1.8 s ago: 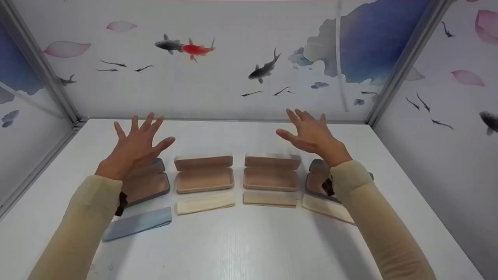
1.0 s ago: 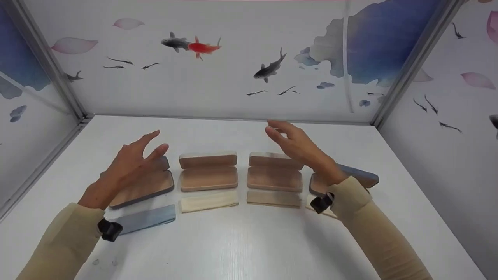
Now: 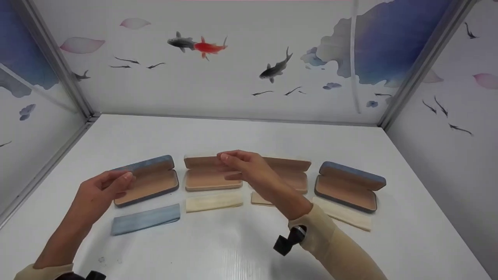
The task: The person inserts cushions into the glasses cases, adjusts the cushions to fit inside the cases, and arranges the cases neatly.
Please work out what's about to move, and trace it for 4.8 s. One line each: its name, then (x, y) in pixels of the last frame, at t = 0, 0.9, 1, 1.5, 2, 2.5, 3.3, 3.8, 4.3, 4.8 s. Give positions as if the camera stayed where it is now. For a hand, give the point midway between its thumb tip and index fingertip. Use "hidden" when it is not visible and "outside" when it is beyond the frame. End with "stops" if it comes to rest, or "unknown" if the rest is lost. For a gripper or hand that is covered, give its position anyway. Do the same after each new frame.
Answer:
light blue folded cloth: (146, 219) (146, 219) (146, 219) (146, 219) (146, 220) (141, 220) (141, 192) (145, 186) stops
left hand: (136, 174) (118, 210) (118, 212) (126, 217) (126, 221) (121, 220) (117, 196) (123, 189) (120, 192) (121, 194)
right hand: (224, 159) (192, 193) (188, 195) (180, 203) (179, 211) (176, 212) (176, 179) (181, 175) stops

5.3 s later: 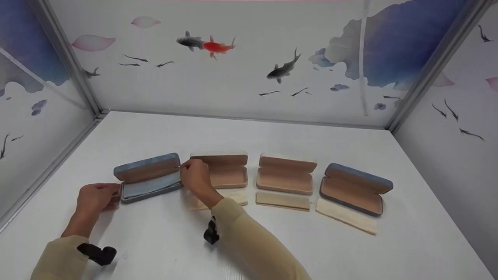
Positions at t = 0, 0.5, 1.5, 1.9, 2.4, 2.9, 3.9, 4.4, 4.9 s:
left hand: (121, 187) (117, 170) (123, 171) (125, 174) (127, 179) (128, 182) (129, 185) stops
right hand: (186, 169) (182, 155) (180, 160) (180, 165) (182, 170) (181, 175) (180, 178) (182, 173) (180, 174)

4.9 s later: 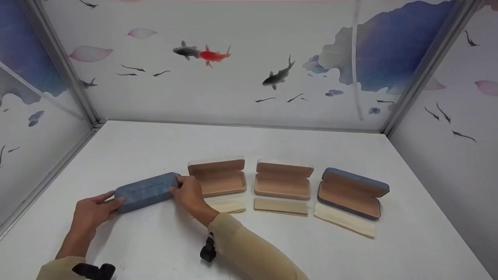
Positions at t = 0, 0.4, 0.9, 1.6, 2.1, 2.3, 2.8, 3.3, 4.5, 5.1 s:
left hand: (124, 195) (123, 197) (117, 194) (130, 187) (162, 185) (175, 184) (186, 190) (195, 198) (198, 207) (198, 200)
right hand: (178, 182) (177, 183) (175, 179) (190, 170) (215, 171) (226, 172) (240, 180) (242, 191) (242, 203) (244, 194)

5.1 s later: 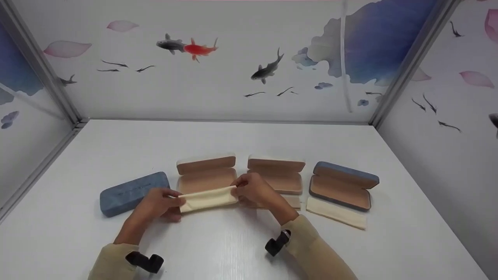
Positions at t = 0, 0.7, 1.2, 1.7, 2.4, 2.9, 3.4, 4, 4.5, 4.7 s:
pale yellow folded cloth: (209, 200) (211, 193) (210, 190) (208, 184) stops
left hand: (189, 199) (189, 193) (189, 192) (187, 183) (185, 178) (186, 180) (185, 178) (179, 173) (182, 165) (182, 164)
right hand: (236, 191) (239, 183) (240, 180) (237, 176) (236, 172) (236, 173) (237, 173) (239, 167) (237, 159) (236, 164)

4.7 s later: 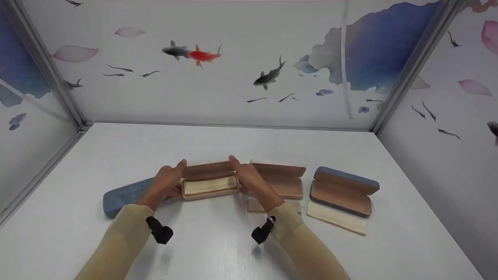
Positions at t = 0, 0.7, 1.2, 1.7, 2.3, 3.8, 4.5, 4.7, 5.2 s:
left hand: (184, 167) (185, 167) (188, 170) (190, 173) (193, 178) (191, 183) (190, 185) stops
right hand: (237, 168) (238, 161) (235, 165) (238, 171) (237, 176) (237, 182) stops

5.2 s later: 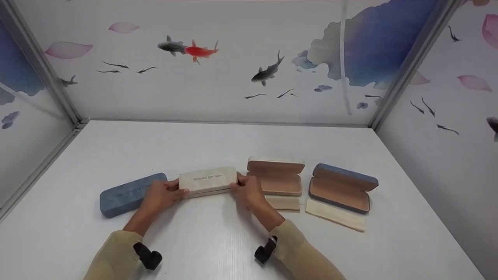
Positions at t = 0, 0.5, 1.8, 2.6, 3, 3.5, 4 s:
left hand: (189, 186) (189, 185) (202, 161) (242, 163) (250, 172) (250, 186) (251, 195)
right hand: (237, 179) (237, 178) (256, 167) (291, 171) (296, 177) (297, 189) (298, 199)

